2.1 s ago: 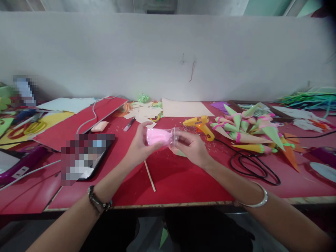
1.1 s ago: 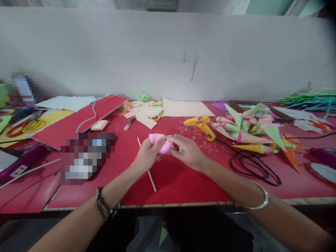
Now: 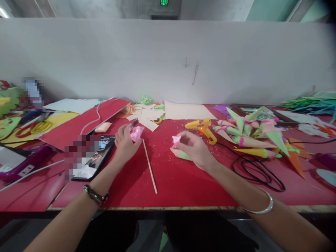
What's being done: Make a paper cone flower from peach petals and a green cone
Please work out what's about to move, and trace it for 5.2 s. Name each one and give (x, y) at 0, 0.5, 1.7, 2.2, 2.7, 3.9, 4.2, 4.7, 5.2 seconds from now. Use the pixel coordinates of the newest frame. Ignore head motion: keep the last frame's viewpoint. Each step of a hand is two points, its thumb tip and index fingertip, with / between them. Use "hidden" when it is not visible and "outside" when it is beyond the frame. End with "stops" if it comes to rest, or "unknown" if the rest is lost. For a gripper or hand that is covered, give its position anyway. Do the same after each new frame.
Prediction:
small pink clay lump: (176, 140) (180, 149) (173, 147) (179, 145) (185, 136) (182, 139) (184, 140) (187, 142) (181, 140)
left hand: (140, 138)/(132, 125) (176, 146)/(180, 152) (177, 147)/(179, 152) (176, 143)/(178, 148) (155, 136)/(159, 134) (160, 138)/(160, 130) (155, 132)/(159, 140) (156, 135)/(160, 136) (157, 135)/(160, 137)
right hand: (174, 146)/(178, 141) (172, 151)/(176, 155) (172, 153)/(166, 146) (176, 147)/(175, 146) (185, 138)/(176, 131) (180, 139)/(173, 139) (179, 142)/(177, 151) (178, 143)/(179, 148) (179, 141)/(173, 139)

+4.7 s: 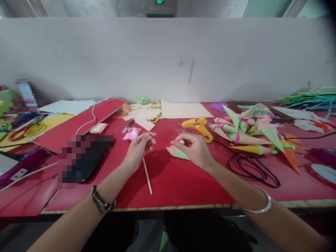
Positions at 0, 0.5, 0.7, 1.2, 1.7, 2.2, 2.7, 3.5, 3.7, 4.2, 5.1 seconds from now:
small pink clay lump: (182, 141) (176, 139) (173, 143) (175, 142) (178, 135) (177, 140) (177, 136) (177, 135) (178, 135) (178, 134) (180, 133)
right hand: (173, 142)/(174, 147) (174, 140)/(168, 138) (174, 140)/(167, 141) (172, 143)/(169, 144) (178, 135)/(172, 134) (177, 137)/(171, 139) (176, 136)/(178, 135) (176, 135)/(173, 134) (176, 135)/(177, 140) (177, 134)/(174, 131) (182, 131)/(174, 130)

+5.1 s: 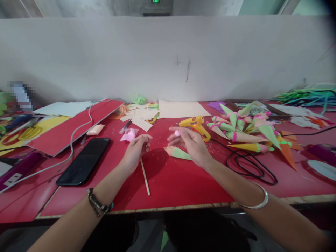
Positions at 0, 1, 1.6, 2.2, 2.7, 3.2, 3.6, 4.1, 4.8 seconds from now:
green paper cone with peach top: (176, 152) (176, 152) (176, 152) (168, 145) (169, 149) (170, 149) (168, 146) (167, 145) (170, 156)
small pink clay lump: (177, 133) (175, 135) (170, 140) (170, 135) (182, 126) (178, 131) (177, 129) (175, 130) (172, 138)
left hand: (149, 137)/(151, 140) (149, 138)/(152, 139) (147, 143)/(151, 137) (174, 156)/(174, 150) (173, 156)/(172, 156) (172, 155)/(171, 160) (170, 150)/(170, 155) (169, 149)/(169, 153) (169, 149)/(167, 159)
right hand: (178, 131)/(171, 130) (174, 136)/(171, 137) (167, 158)/(165, 140) (167, 145)/(169, 133) (184, 126)/(181, 122) (180, 131)/(174, 126) (181, 130)/(173, 124) (179, 132)/(172, 123) (173, 136)/(167, 133)

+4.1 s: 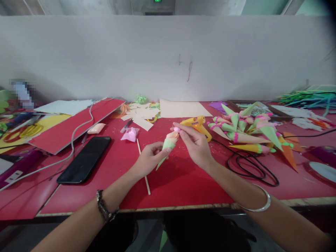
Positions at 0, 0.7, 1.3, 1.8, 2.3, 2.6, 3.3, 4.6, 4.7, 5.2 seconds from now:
green paper cone with peach top: (169, 145) (171, 155) (171, 158) (171, 158) (171, 158) (172, 154) (166, 141) (169, 142) stops
small pink clay lump: (176, 130) (173, 138) (175, 144) (175, 144) (175, 144) (173, 139) (171, 131) (166, 126) stops
left hand: (170, 149)/(170, 152) (170, 149)/(168, 158) (164, 143)/(165, 132) (169, 145)/(170, 151) (157, 143)/(164, 141) (178, 157)/(168, 146) (170, 143)/(162, 155) (175, 147)/(173, 156) (176, 148)/(173, 156) (176, 149)/(171, 158)
right hand: (180, 132)/(173, 123) (175, 136)/(169, 132) (168, 146)/(163, 140) (168, 146)/(167, 148) (178, 134)/(173, 133) (174, 138)/(175, 138) (180, 131)/(176, 135) (177, 135)/(176, 132) (177, 135)/(175, 132) (174, 139)/(171, 139)

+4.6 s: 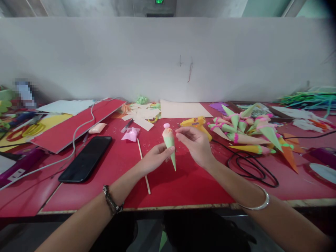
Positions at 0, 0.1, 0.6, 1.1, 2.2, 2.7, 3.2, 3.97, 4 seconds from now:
green paper cone with peach top: (170, 142) (169, 142) (169, 143) (170, 144) (159, 138) (161, 137) (163, 139) stops
small pink clay lump: (166, 126) (166, 126) (167, 127) (167, 127) (153, 121) (161, 120) (162, 123) stops
left hand: (176, 147)/(173, 155) (176, 148)/(173, 156) (176, 149)/(171, 158) (176, 150)/(170, 159) (165, 138)/(166, 140) (165, 139)/(166, 142) (168, 140)/(170, 143) (170, 143)/(172, 145) (170, 143)/(172, 145)
right hand: (178, 135)/(176, 132) (177, 135)/(175, 132) (174, 139)/(171, 138) (173, 139)/(173, 133) (171, 141)/(169, 139) (169, 144)/(169, 145) (174, 141)/(171, 144) (175, 135)/(172, 134) (176, 135)/(172, 133)

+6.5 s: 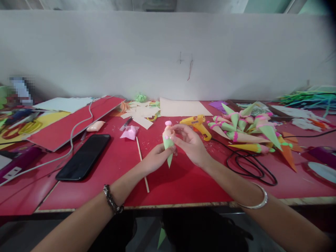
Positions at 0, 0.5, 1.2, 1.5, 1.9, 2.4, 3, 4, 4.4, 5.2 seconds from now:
green paper cone with peach top: (169, 143) (169, 142) (169, 142) (159, 135) (157, 134) (160, 135) (157, 134) (158, 134) (157, 135) (161, 137)
small pink clay lump: (168, 123) (169, 123) (169, 124) (154, 118) (149, 118) (151, 118) (148, 116) (152, 116) (150, 117) (155, 118)
left hand: (175, 147)/(177, 154) (176, 148)/(177, 154) (177, 149)/(176, 154) (168, 138)/(170, 142) (164, 135)/(169, 138) (168, 137)/(172, 139) (166, 135)/(170, 140) (166, 136)/(171, 141) (166, 136)/(171, 144) (171, 141)/(173, 147)
right hand: (173, 137)/(172, 129) (172, 137)/(170, 127) (171, 138)/(170, 128) (175, 133)/(172, 129) (169, 142)/(168, 138) (174, 134)/(173, 135) (172, 139)/(167, 134) (172, 140)/(169, 141) (178, 133)/(174, 133) (178, 132)/(173, 131)

